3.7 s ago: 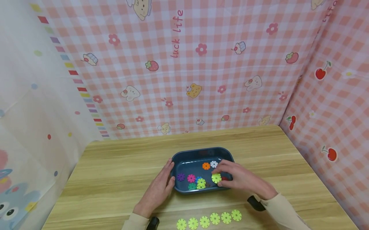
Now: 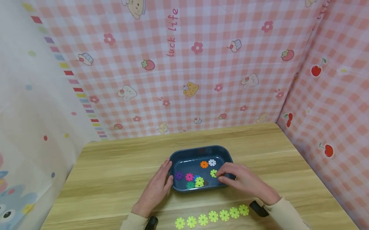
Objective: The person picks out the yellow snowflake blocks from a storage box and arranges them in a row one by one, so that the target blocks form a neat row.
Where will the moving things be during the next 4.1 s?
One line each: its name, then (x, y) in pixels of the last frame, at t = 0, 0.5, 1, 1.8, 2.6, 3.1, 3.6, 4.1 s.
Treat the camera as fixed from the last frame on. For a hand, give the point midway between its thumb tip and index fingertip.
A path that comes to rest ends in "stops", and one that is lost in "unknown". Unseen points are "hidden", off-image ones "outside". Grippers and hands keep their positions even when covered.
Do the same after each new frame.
yellow snowflake block: (199, 181) (199, 181) (199, 181) (199, 181) (201, 178) (203, 175) (207, 173) (215, 174)
right hand: (214, 176) (202, 173) (197, 176) (197, 180) (197, 178) (199, 174) (204, 172) (211, 174)

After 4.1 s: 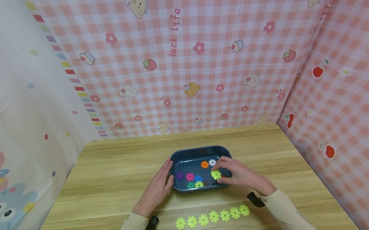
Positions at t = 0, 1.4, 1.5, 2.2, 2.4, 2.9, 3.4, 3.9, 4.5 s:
yellow snowflake block: (216, 174) (239, 188) (240, 189) (248, 197) (252, 200) (254, 206) (254, 208) stops
right hand: (212, 174) (234, 186) (235, 187) (242, 194) (245, 197) (246, 202) (245, 201) (226, 180) (202, 176)

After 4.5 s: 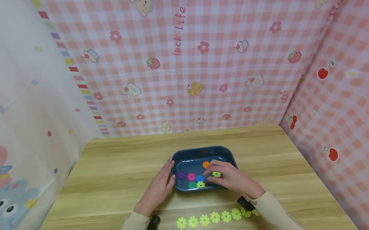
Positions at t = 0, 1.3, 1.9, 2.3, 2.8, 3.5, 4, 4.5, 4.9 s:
yellow snowflake block: (201, 185) (201, 182) (201, 181) (200, 182) (200, 180) (206, 171) (215, 171) (223, 173) (231, 176)
right hand: (204, 176) (196, 175) (197, 178) (197, 179) (198, 177) (203, 170) (211, 169) (220, 172) (227, 175)

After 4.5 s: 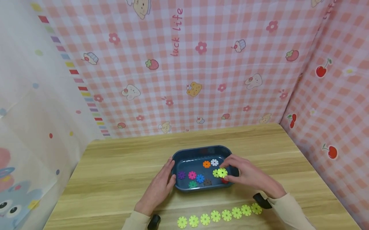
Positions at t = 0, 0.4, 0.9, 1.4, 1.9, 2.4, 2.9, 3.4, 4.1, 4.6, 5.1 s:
yellow snowflake block: (223, 172) (230, 175) (245, 183) (257, 193) (265, 199) (267, 203) (267, 206) stops
right hand: (220, 171) (227, 174) (241, 181) (252, 190) (258, 195) (260, 199) (260, 202) (257, 195) (223, 170) (213, 169) (212, 170)

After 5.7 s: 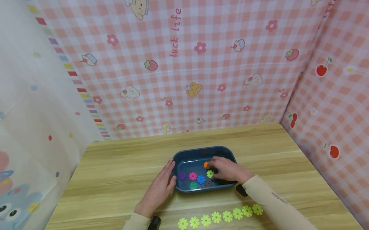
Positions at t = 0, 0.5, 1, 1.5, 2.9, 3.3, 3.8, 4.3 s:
yellow snowflake block: (210, 174) (211, 174) (209, 174) (213, 170) (247, 176) (260, 182) (270, 191) (276, 199)
right hand: (207, 171) (209, 172) (207, 170) (211, 165) (244, 170) (256, 175) (265, 183) (268, 190)

